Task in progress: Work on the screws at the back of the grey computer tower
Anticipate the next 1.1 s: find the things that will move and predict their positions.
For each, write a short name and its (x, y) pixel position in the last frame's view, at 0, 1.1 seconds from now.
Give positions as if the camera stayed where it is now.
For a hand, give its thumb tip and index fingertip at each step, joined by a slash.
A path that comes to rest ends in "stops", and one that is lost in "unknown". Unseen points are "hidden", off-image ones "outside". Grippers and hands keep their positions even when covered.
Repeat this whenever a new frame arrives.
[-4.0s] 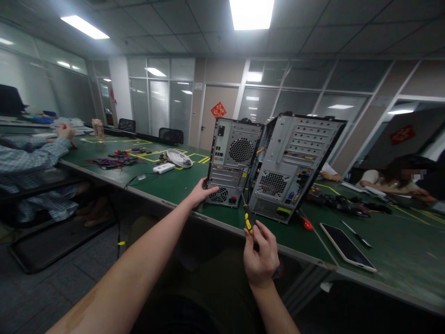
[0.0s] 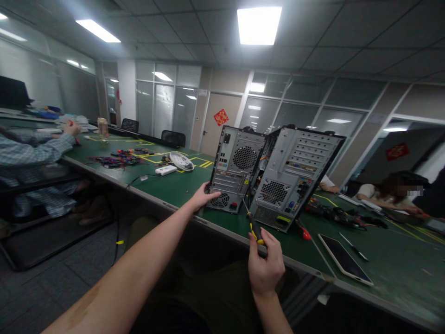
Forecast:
right hand: (253, 236)/(258, 230) (248, 237)/(249, 225)

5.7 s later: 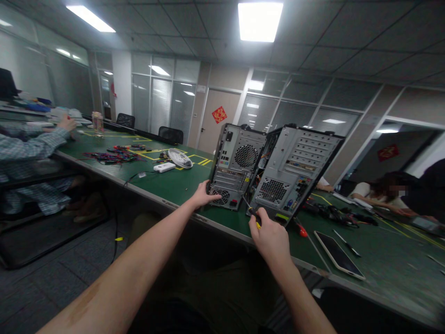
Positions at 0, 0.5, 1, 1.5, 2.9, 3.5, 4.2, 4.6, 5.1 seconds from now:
black and yellow screwdriver: (253, 213) (248, 207) (239, 228) (233, 233) stops
left hand: (220, 197)/(210, 181) (218, 193)/(208, 181) (185, 191)/(184, 187) (186, 191)/(187, 188) (187, 186)/(188, 186) (219, 201)/(218, 200) (219, 205)/(218, 204) stops
right hand: (253, 217)/(256, 218) (248, 209)/(250, 209) (240, 233)/(241, 232) (233, 241)/(234, 236) (231, 243)/(233, 237) (231, 243)/(233, 236) (230, 243)/(230, 233) stops

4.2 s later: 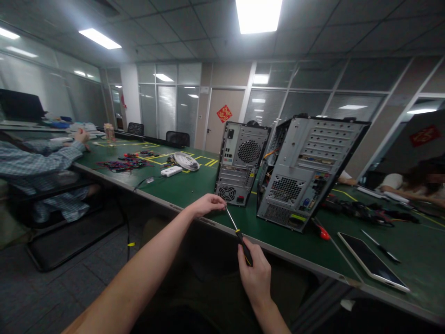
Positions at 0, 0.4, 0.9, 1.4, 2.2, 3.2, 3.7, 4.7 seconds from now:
black and yellow screwdriver: (241, 238) (240, 237) (241, 236) (241, 236) (242, 236) (226, 221) (224, 218) (224, 218)
left hand: (227, 208)/(226, 206) (227, 209)/(227, 207) (227, 210)/(227, 209) (227, 210)/(227, 209) (226, 210)/(228, 207) (211, 193)/(215, 186) (212, 198)/(217, 187) (212, 199)/(217, 186)
right hand: (241, 248)/(241, 238) (241, 248)/(239, 236) (244, 247)/(241, 237) (244, 247)/(241, 237) (244, 247)/(242, 236) (227, 229)/(228, 221) (225, 226)/(226, 218) (226, 225)/(226, 217)

